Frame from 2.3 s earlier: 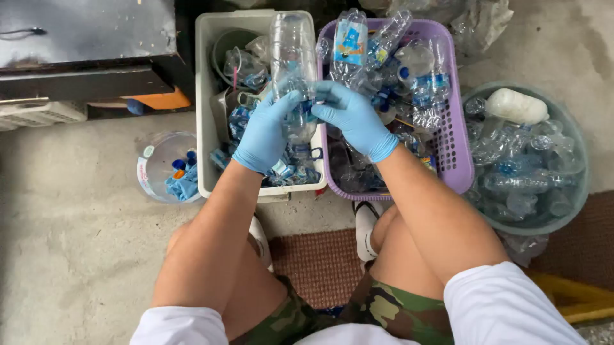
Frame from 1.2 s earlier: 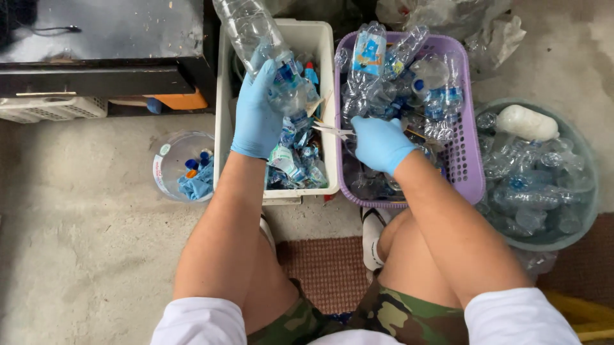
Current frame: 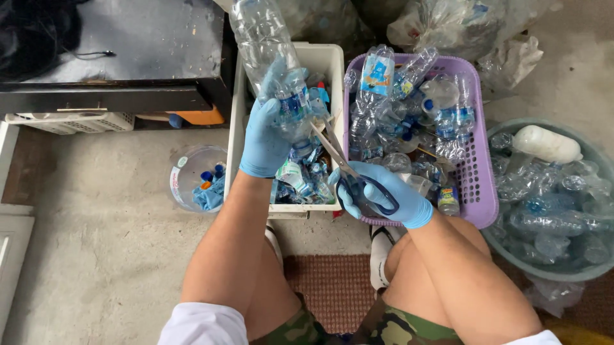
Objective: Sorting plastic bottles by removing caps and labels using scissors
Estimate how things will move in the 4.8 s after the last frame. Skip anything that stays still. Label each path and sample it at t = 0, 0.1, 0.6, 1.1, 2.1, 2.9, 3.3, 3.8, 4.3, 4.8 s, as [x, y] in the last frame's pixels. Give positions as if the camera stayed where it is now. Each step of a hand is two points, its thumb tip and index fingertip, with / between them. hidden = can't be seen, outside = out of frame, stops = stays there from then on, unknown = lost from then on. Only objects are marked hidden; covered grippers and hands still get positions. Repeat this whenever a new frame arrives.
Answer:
large clear plastic bottle: [274, 67] [274, 69] [281, 81] [287, 83] [248, 81] [332, 94] [342, 88] [331, 95] [339, 90] [336, 95]
dark blue-handled scissors: [348, 172] [346, 174] [341, 181] [339, 173] [323, 185] hidden hidden hidden hidden hidden
narrow blue Aqua label: [296, 105] [294, 109] [302, 119] [308, 120] [269, 90] [342, 131] [351, 127] [347, 128] stops
left hand: [275, 98]/[279, 63] [275, 102]/[278, 66] [289, 111]/[287, 74] [294, 114]/[290, 76] [257, 92]/[250, 68] [331, 118]/[319, 91] [354, 144]/[333, 135] [325, 127]/[321, 135] [328, 127]/[325, 113] [342, 136]/[334, 122]
right hand: [363, 188]/[342, 174] [361, 190]/[338, 186] [342, 197]/[331, 196] [334, 194]/[331, 194] [333, 188]/[331, 189] [333, 157]/[341, 126] [338, 151]/[354, 126] [335, 156]/[357, 115] [340, 158]/[361, 115] [340, 157]/[365, 116]

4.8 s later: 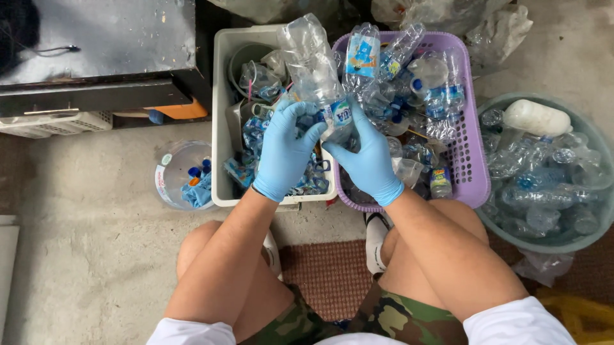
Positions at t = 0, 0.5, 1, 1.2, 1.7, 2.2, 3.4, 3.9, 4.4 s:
large clear plastic bottle: [318, 79] [317, 77] [311, 79] [314, 79] [330, 81] [327, 79] [382, 55] [595, 109] [570, 165]
narrow blue Aqua label: [331, 115] [319, 110] [312, 112] [311, 115] [316, 120] [315, 121] [280, 112] hidden hidden
left hand: [326, 123]/[316, 108] [309, 120]/[306, 123] [320, 113]/[311, 117] [314, 114]/[305, 121] [332, 125]/[313, 119] [325, 127]/[316, 123] [283, 109]/[277, 114] [349, 155]/[329, 155] [361, 168]/[343, 168]
right hand: [327, 145]/[350, 99] [338, 128]/[347, 90] [348, 127]/[348, 95] [349, 122]/[352, 88] [355, 119]/[350, 95] [322, 132]/[347, 88] [395, 91]/[393, 69] [585, 116]/[596, 111] [545, 173]/[560, 179]

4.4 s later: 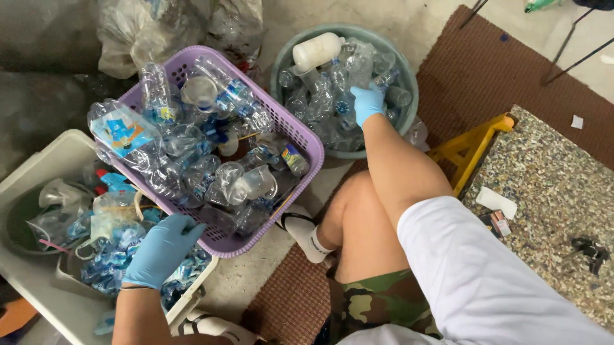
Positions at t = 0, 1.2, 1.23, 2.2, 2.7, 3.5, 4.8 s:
small clear Aqua bottle with blue neck: [228, 86] [225, 86] [228, 86] [132, 126] [94, 277] outside outside
blue and white Aqua label: [237, 92] [233, 92] [235, 92] [151, 129] [96, 295] outside outside
left hand: [203, 226]/[189, 240] [199, 244]/[186, 249] [197, 246]/[185, 249] [165, 246]/[120, 211] [145, 278]/[66, 261] outside outside
right hand: [351, 88]/[365, 81] [237, 117]/[243, 109] [238, 115]/[246, 105] [184, 131]/[178, 120] [117, 261]/[73, 244] [179, 253]/[187, 252] [122, 253]/[105, 220]

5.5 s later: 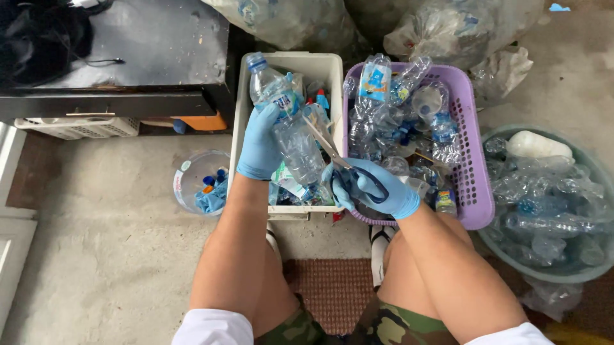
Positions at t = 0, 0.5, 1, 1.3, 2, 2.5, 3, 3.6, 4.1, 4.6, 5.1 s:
dark blue-handled scissors: [341, 161] [329, 169] [328, 175] [327, 176] [326, 175] [341, 167] [322, 179] [321, 188] stops
small clear Aqua bottle with blue neck: [285, 120] [271, 126] [274, 132] [284, 134] [287, 137] [246, 110] [261, 114] [279, 116] [327, 119] [327, 120] [324, 130]
blue and white Aqua label: [282, 104] [269, 118] [274, 128] [284, 129] [291, 132] [232, 94] [255, 103] [276, 108] [325, 118] [326, 123] [292, 117]
left hand: [280, 100]/[288, 85] [264, 122]/[267, 84] [272, 133]/[271, 91] [283, 132]/[281, 92] [289, 137]/[294, 97] [239, 94]/[234, 81] [258, 104]/[251, 81] [279, 108]/[274, 82] [327, 125]/[296, 95] [321, 125]/[313, 127] [289, 115]/[285, 106]
right hand: [358, 179]/[326, 171] [346, 186]/[323, 184] [339, 194]/[327, 193] [326, 196]/[325, 194] [322, 197]/[318, 191] [333, 179]/[350, 179] [324, 187]/[334, 179] [333, 157]/[328, 158] [315, 156]/[345, 115] [314, 157]/[340, 116] [325, 158]/[348, 126]

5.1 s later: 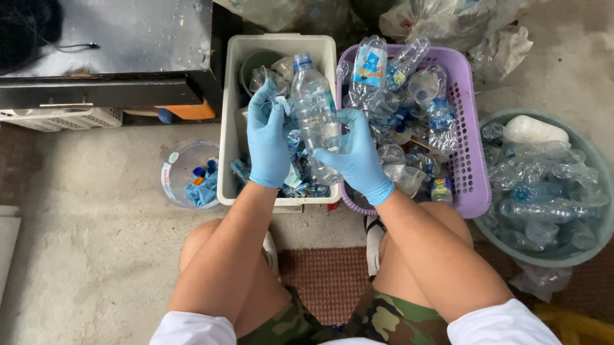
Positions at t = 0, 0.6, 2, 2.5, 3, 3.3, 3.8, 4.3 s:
small clear Aqua bottle with blue neck: [317, 119] [322, 123] [359, 101] [373, 88] [534, 106] [540, 171] [535, 170] hidden
blue and white Aqua label: [282, 105] [293, 107] [274, 123] hidden hidden hidden hidden hidden
left hand: [279, 103]/[275, 93] [305, 107]/[296, 116] [279, 129]/[273, 128] [297, 135]/[295, 126] [343, 172]/[343, 159] [350, 172]/[350, 154] stops
right hand: [319, 149]/[343, 114] [347, 128]/[324, 116] [338, 126]/[364, 91] [362, 97]/[383, 79] [514, 117]/[520, 106] [558, 155]/[547, 169] [540, 172]/[554, 186] [495, 121]/[506, 115]

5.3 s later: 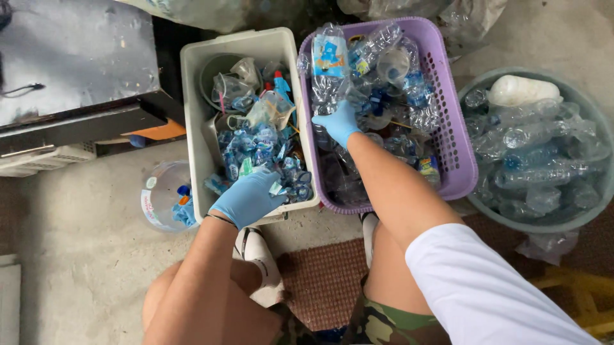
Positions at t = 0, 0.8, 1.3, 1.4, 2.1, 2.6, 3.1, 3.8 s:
dark blue-handled scissors: hidden hidden hidden hidden [302, 157] [307, 125] [287, 162] [266, 175]
large crumpled bottle with blue and orange label: [328, 81] [194, 136] [129, 184] [123, 187] [116, 176] [148, 159] [181, 145] [183, 146]
left hand: [285, 194]/[277, 177] [197, 119]/[208, 97] [165, 166]/[156, 109] [165, 166]/[159, 111] [149, 156]/[133, 106] [171, 133]/[175, 103] [215, 124]/[208, 102] [230, 138]/[219, 107]
right hand: [309, 119]/[336, 99] [284, 139]/[266, 128] [299, 157]/[294, 158] [305, 149]/[290, 154] [307, 158]/[312, 153] [318, 151]/[314, 127] [287, 185]/[285, 135] [291, 176]/[282, 176]

